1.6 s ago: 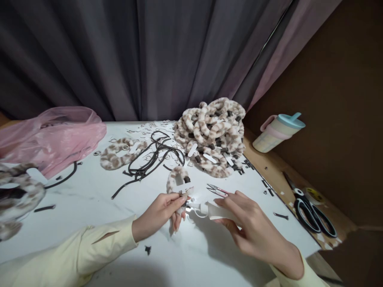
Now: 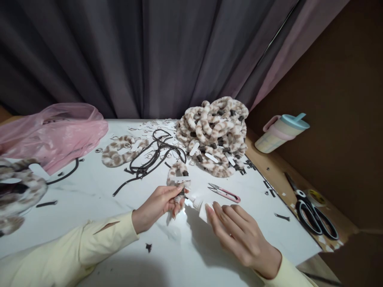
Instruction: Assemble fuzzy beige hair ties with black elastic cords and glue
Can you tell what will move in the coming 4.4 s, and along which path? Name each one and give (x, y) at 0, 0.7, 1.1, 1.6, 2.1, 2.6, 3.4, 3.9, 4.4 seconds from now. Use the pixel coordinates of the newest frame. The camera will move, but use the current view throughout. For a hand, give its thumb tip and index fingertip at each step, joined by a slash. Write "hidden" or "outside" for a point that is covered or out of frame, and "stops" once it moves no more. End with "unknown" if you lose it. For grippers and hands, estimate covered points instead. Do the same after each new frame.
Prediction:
white glue tube: (205, 213) (205, 213) (205, 212) (204, 214) (217, 208) (213, 212) (218, 204) stops
left hand: (185, 186)/(185, 200) (185, 185)/(185, 198) (185, 185)/(185, 198) (184, 185)/(186, 196) (184, 184)/(185, 197) (183, 184)/(188, 192) (185, 186)/(188, 196) (186, 187)/(189, 199) (187, 187)/(188, 201)
right hand: (216, 220)/(207, 213) (217, 222)/(207, 215) (215, 219)/(207, 213) (216, 221)/(207, 214) (215, 210)/(215, 203) (210, 214)/(211, 205) (211, 197)/(211, 202) (210, 198)/(211, 201) (211, 195)/(213, 199)

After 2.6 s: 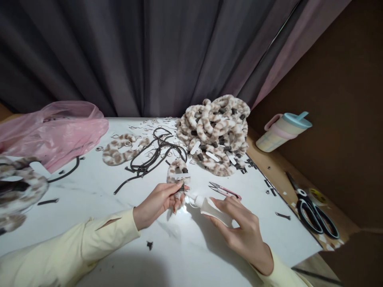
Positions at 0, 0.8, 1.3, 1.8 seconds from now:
white glue tube: (214, 210) (219, 203) stops
left hand: (184, 182)/(189, 191) (187, 184)/(189, 195) (188, 185)/(190, 198) (188, 186)/(189, 199)
right hand: (212, 213)/(212, 204) (212, 196)/(212, 201) stops

